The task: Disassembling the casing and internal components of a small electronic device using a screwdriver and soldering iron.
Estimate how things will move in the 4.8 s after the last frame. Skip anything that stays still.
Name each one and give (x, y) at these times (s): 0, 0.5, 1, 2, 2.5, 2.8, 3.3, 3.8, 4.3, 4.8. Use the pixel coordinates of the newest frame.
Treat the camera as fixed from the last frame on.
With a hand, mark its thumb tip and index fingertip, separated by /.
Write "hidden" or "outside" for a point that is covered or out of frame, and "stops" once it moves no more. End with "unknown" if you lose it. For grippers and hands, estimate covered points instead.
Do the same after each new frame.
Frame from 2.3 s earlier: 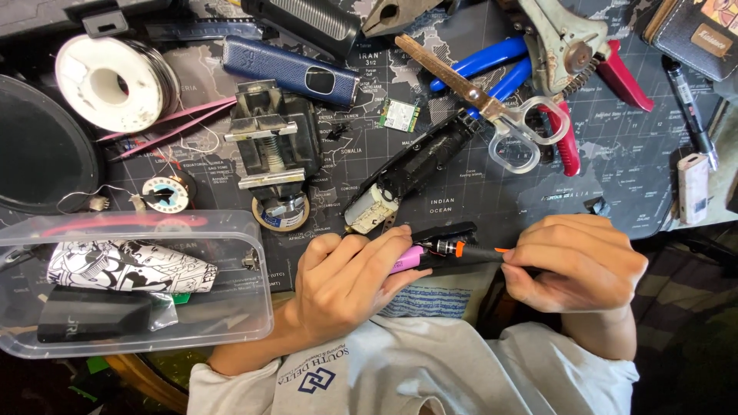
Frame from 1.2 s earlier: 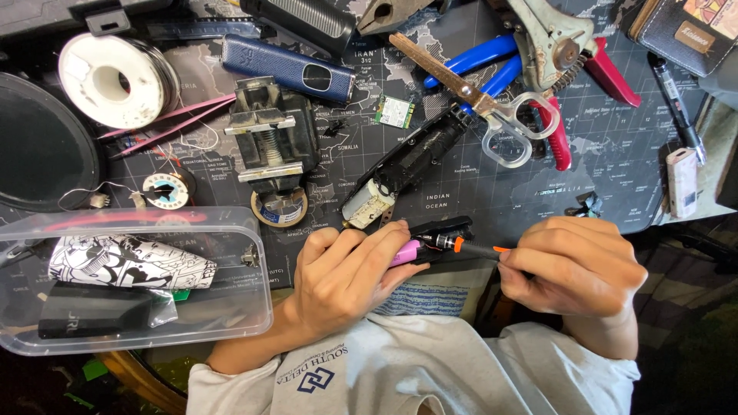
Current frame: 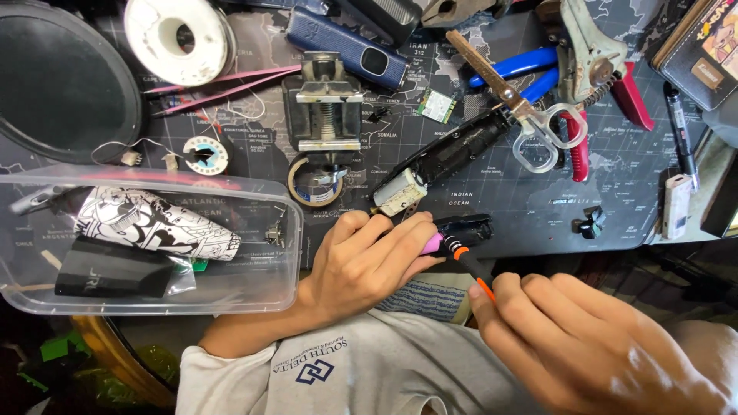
orange and black screwdriver: (479, 274) (483, 271) (479, 266) (483, 267) (488, 274) (615, 280) (610, 263) (520, 247) (502, 240) (499, 249)
black plastic device casing: (447, 228) (445, 230) (445, 228) (447, 229) (450, 231) (447, 251) (473, 278) (472, 290) (461, 293) (456, 304)
pink battery with circuit board: (429, 243) (428, 244) (427, 244) (428, 242) (430, 245) (418, 259) (437, 297) (444, 313) (434, 316) (435, 327)
left hand: (445, 254)/(430, 226) (444, 256)/(428, 226) (443, 255)/(428, 224) (445, 254)/(430, 222) (447, 260)/(435, 223) (452, 275)/(439, 230) (466, 314)/(467, 249) (453, 319)/(483, 265) (449, 332)/(466, 266) (450, 348)/(461, 277)
right hand: (482, 311)/(490, 295) (493, 308)/(489, 286) (484, 300)/(499, 267) (477, 291)/(517, 281) (474, 301)/(530, 282) (617, 319)/(630, 277) (574, 319)/(571, 253) (504, 316)/(498, 248) (499, 314)/(481, 249) (498, 331)/(480, 247)

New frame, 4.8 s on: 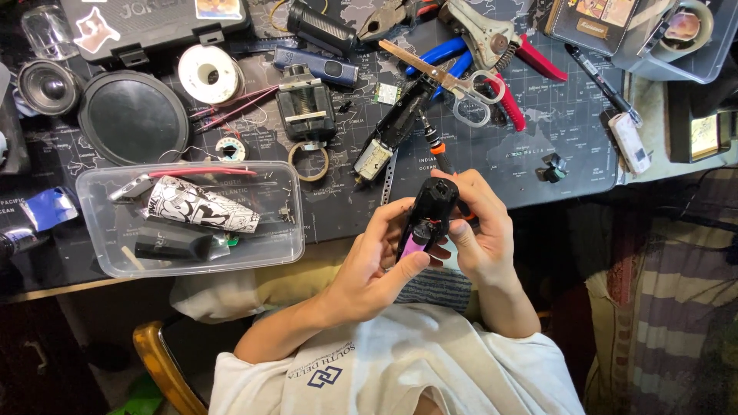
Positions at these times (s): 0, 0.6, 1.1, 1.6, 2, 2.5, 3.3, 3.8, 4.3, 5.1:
orange and black screwdriver: (444, 165) (452, 162) (450, 165) (445, 165) (448, 166) (451, 162) (467, 153) (458, 163) (452, 162) (441, 148)
black plastic device casing: (426, 220) (422, 226) (419, 229) (424, 232) (427, 233) (427, 234) (412, 221) (410, 224) (406, 221) (415, 229)
pink battery with circuit board: (414, 244) (415, 250) (414, 253) (417, 256) (420, 261) (418, 259) (398, 250) hidden hidden (410, 251)
left hand: (430, 258)/(426, 201) (423, 261)/(422, 219) (425, 268)/(421, 221) (429, 273)/(421, 220) (435, 289)/(420, 232) (429, 277)/(426, 225) (390, 234)/(426, 209) (388, 235)/(421, 208) (393, 237)/(420, 210) (416, 258)/(410, 219)
right hand: (457, 225)/(436, 175) (453, 225)/(446, 166) (449, 220)/(439, 168) (455, 244)/(441, 170) (459, 247)/(443, 178) (457, 240)/(448, 176) (406, 233)/(440, 176) (403, 242)/(433, 187) (400, 242)/(426, 185) (437, 243)/(428, 167)

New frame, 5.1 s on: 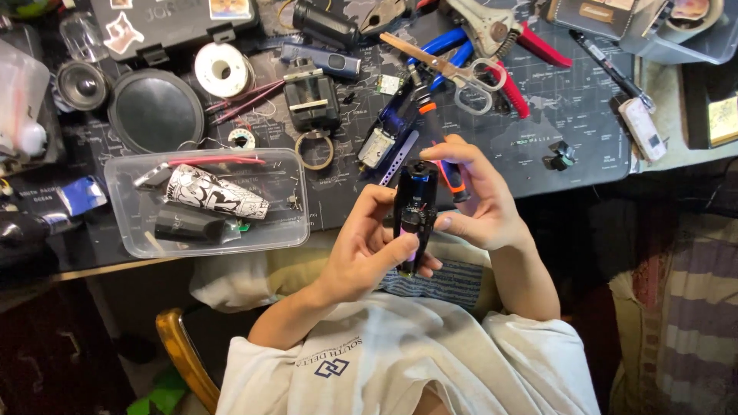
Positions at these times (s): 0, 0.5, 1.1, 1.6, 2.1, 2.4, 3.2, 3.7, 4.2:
orange and black screwdriver: (437, 134) (439, 138) (440, 140) (434, 141) (433, 144) (432, 143) (437, 145) (471, 133) (486, 138)
black plastic device casing: (413, 214) (417, 217) (415, 218) (416, 221) (415, 222) (413, 224) (415, 222) (418, 210) (419, 200)
pink battery with circuit board: (408, 236) (409, 240) (405, 241) (404, 245) (402, 247) (400, 251) (404, 248) (409, 237) (413, 228)
left hand: (414, 243)/(409, 205) (418, 250)/(411, 222) (415, 252)/(409, 217) (410, 247)/(408, 222) (406, 246)/(406, 223) (402, 242)/(406, 220) (408, 248)/(410, 225) (414, 229)/(418, 202) (419, 219)/(419, 189)
right hand: (434, 227)/(425, 153) (434, 230)/(425, 172) (445, 228)/(437, 177) (433, 234)/(436, 172) (442, 227)/(442, 174) (445, 228)/(445, 171) (439, 239)/(445, 175) (453, 223)/(465, 155) (463, 208)/(478, 162)

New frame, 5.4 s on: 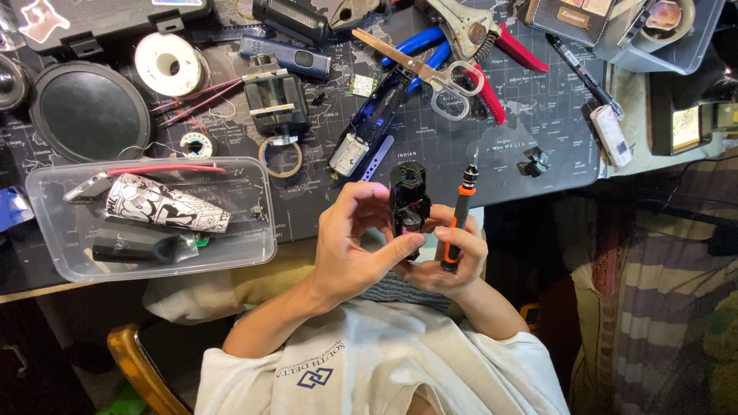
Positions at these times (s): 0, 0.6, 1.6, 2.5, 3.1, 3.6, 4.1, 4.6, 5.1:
orange and black screwdriver: (460, 214) (489, 182) (484, 155) (508, 197) (459, 202) (456, 197) (436, 194) (420, 177) (428, 176)
black plastic device casing: (408, 210) (413, 207) (414, 196) (420, 195) (416, 195) (415, 193) (415, 192) (410, 180) (404, 196)
pink battery with circuit board: (407, 232) (395, 227) (387, 199) (406, 193) (402, 188) (400, 186) (403, 183) (405, 181) hidden
left hand: (420, 239)/(390, 199) (410, 230)/(401, 192) (394, 203)/(392, 185) (405, 199)/(402, 187) (398, 188)/(403, 184) (392, 187)/(401, 183) (394, 190)/(401, 181) stops
right hand: (392, 241)/(442, 235) (431, 245)/(474, 205) (449, 198)/(485, 184) (543, 214)/(536, 188) (464, 215)/(472, 205) (461, 210)/(469, 200) (430, 197)/(433, 195) (424, 190)/(430, 191) (416, 198)/(420, 179)

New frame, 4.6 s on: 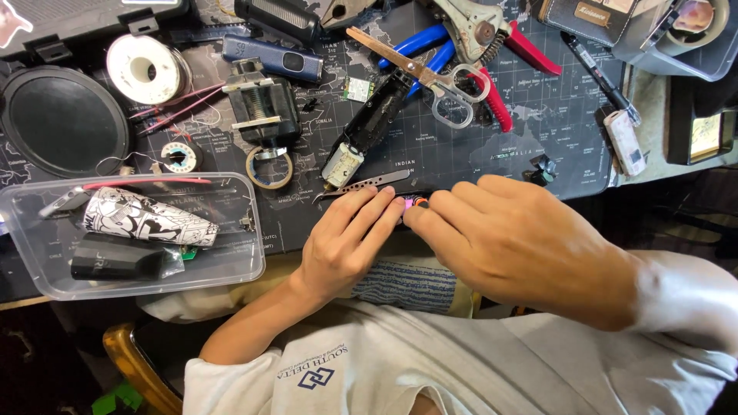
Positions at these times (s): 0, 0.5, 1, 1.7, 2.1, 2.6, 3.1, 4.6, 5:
orange and black screwdriver: (423, 205) (430, 203) (437, 201) (465, 186) (483, 177) (518, 171) (500, 223) (277, 206) (312, 219)
black plastic device casing: (413, 198) (405, 215) (404, 220) (409, 215) (423, 202) (443, 178) stops
pink battery with circuit board: (407, 204) hidden hidden (406, 206) (404, 207) (374, 206) (350, 259) (100, 279) (72, 285)
left hand: (390, 218)/(401, 200) (392, 218)/(398, 201) (392, 214)/(399, 203) (400, 218)/(407, 204) (397, 219)/(405, 207) (365, 219)/(375, 204) (348, 278)/(354, 281) (47, 355)/(72, 309) (31, 364)/(58, 319)
right hand: (427, 221)/(433, 221) (418, 227)/(423, 207) (436, 220)/(423, 206) (436, 207)/(428, 194) (517, 192)/(501, 179) (581, 210)/(564, 203) (511, 270)/(515, 237) (184, 275)/(170, 230) (244, 287)/(242, 252)

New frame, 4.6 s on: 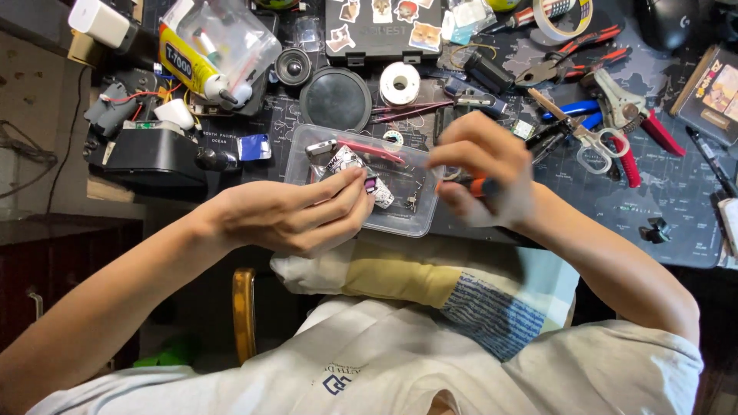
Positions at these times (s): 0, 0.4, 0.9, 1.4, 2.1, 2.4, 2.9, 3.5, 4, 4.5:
orange and black screwdriver: (467, 182) (496, 194) (650, 223) (609, 204) (620, 191) (627, 199) stops
pink battery with circuit board: (369, 184) (368, 177) (446, 268) (474, 252) (510, 221) (509, 218) (501, 216) stops
black soldering iron: hidden hidden hidden hidden hidden hidden hidden (656, 231) (621, 196) (619, 191)
left hand: (347, 210)/(359, 193) (355, 205)/(369, 188) (447, 262)/(461, 249) (491, 273)/(498, 238) (508, 225)/(520, 208) (507, 226)/(522, 200) (518, 215)/(530, 189) (490, 135)/(519, 135) (508, 124)/(513, 130) (505, 125)/(505, 134)
right hand: (437, 189)/(421, 167) (481, 202)/(474, 187) (636, 235)/(640, 221) (592, 223)/(595, 212) (616, 230)/(649, 204) outside outside (666, 211)/(648, 221) (620, 180)/(613, 194) (606, 178)/(606, 189)

